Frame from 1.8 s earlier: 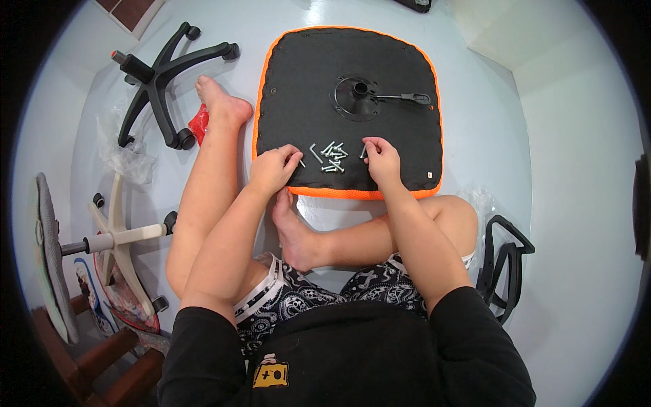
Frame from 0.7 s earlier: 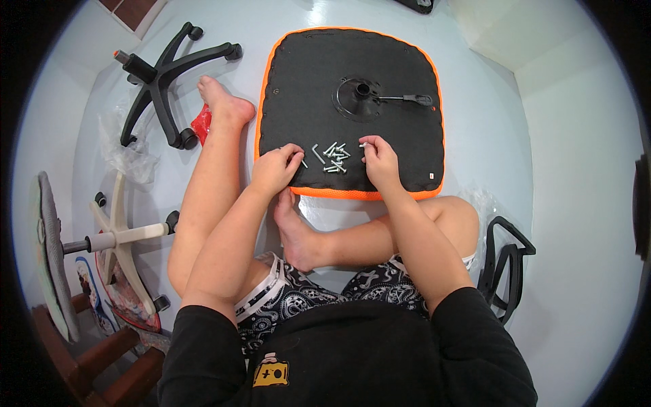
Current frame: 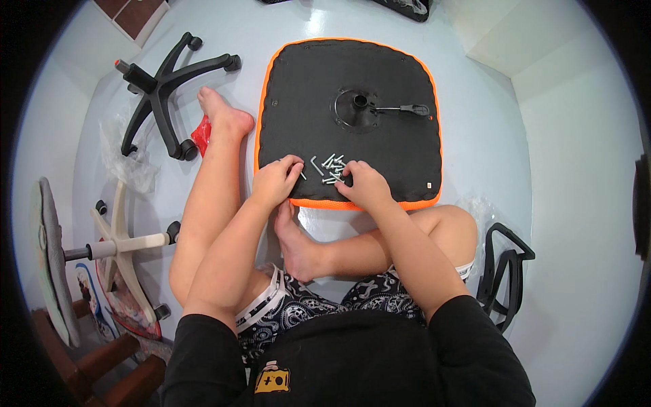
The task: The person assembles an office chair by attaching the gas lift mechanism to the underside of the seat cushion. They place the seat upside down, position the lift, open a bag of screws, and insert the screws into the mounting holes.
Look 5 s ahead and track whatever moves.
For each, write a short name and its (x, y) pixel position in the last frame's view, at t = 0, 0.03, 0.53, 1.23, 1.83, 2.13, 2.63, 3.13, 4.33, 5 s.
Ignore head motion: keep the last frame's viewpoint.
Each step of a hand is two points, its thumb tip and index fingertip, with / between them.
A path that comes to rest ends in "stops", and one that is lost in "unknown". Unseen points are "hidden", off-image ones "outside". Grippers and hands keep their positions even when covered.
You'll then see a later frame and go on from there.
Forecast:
bunch of long silver screws: (361, 166) (360, 167) (358, 170) (359, 173) (357, 176) (353, 178) (364, 165) (476, 202) (460, 210) (460, 210)
long silver screw: (302, 175) (302, 175) (312, 171) (327, 165) hidden hidden hidden hidden hidden hidden
short silver screw: hidden hidden hidden hidden hidden (325, 178) (316, 168) (274, 172) (322, 110) (306, 125)
left hand: (300, 165)/(296, 166) (300, 165)/(297, 164) (321, 168)/(318, 161) (321, 156)/(324, 155) (325, 173)/(320, 169) (318, 183)/(313, 176) (318, 158)/(319, 148) (270, 169)/(265, 160) (319, 109)/(315, 105) (307, 128)/(305, 121)
right hand: (342, 182)/(348, 175) (342, 183)/(348, 176) (357, 160)/(353, 163) (356, 163)/(355, 165) (355, 153)/(349, 162) (343, 162)/(342, 165) (353, 149)/(346, 144) (472, 203)/(470, 198) (329, 191)/(323, 187) (370, 127)/(370, 118)

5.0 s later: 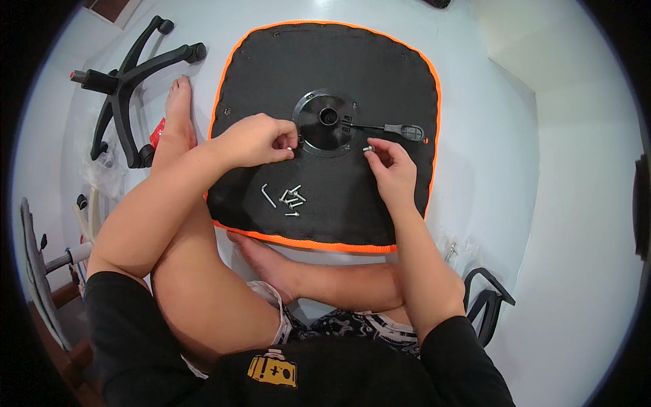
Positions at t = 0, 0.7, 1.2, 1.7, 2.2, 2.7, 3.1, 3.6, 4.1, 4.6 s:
short silver screw: (290, 150) (261, 185) stops
short silver screw: (369, 149) (356, 151) (358, 151) (357, 151) (356, 151) (354, 150) (357, 149) (359, 148) (358, 148) (355, 141)
left hand: (290, 157)/(288, 146) (289, 146)/(306, 91) (299, 151)/(308, 98) stops
right hand: (367, 155)/(369, 144) (357, 156)/(360, 146) (357, 156)/(360, 147) (357, 155)/(360, 147) (356, 155)/(360, 147) (354, 156)/(358, 147) (357, 154)/(360, 145) (357, 153)/(361, 144) (356, 153)/(360, 144) (354, 146)/(359, 140)

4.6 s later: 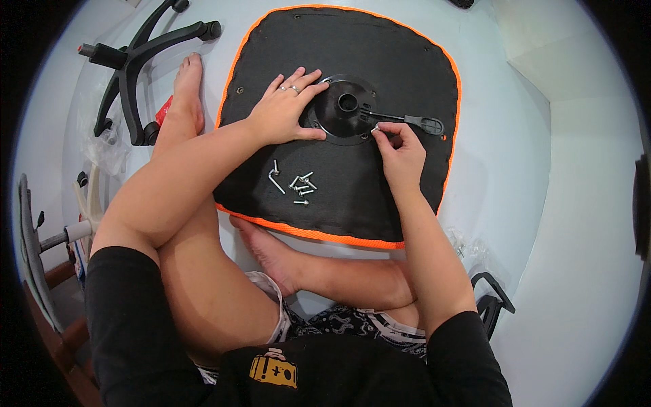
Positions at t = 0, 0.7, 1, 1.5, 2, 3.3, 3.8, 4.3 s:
short silver screw: (375, 129) (369, 134) (365, 135) stops
right hand: (374, 135)/(380, 129) (369, 139)/(374, 133) (365, 141)/(368, 135) (366, 141)/(369, 134) (362, 141)/(368, 131) stops

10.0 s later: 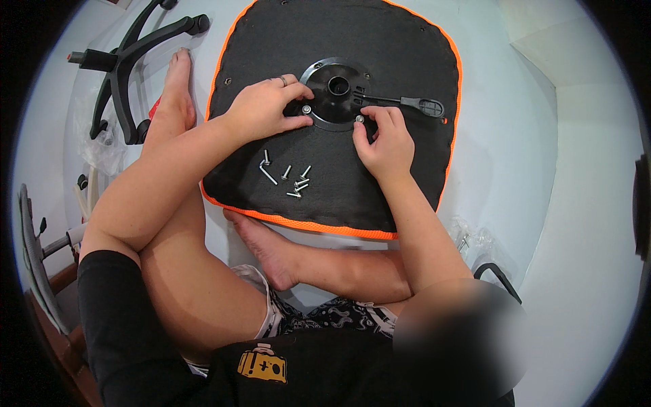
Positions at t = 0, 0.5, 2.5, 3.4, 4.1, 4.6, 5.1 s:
short silver screw: (305, 172) (305, 172) (305, 172) (305, 172) (305, 172) (303, 176) (386, 83)

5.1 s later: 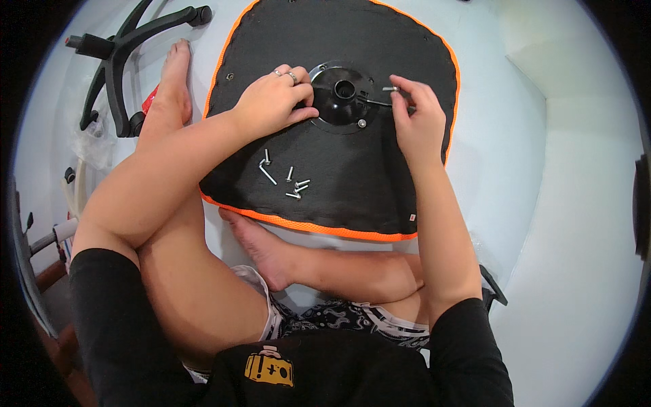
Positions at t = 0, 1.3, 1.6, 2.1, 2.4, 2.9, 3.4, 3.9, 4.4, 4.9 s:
short silver screw: (391, 89) (377, 77) stops
left hand: (310, 113)/(306, 103) (299, 102)/(314, 79) (296, 100)/(313, 80) (296, 101)/(314, 80) (295, 101)/(314, 80) (294, 101)/(314, 79) stops
right hand: (391, 96)/(390, 81) (376, 79)/(384, 80) (372, 76)/(388, 80) (378, 80)/(377, 76) (381, 84)/(380, 80) (389, 86)/(377, 81) (376, 80)/(387, 82) (382, 83)/(384, 77) (374, 78)/(386, 75) (372, 80)/(381, 73)

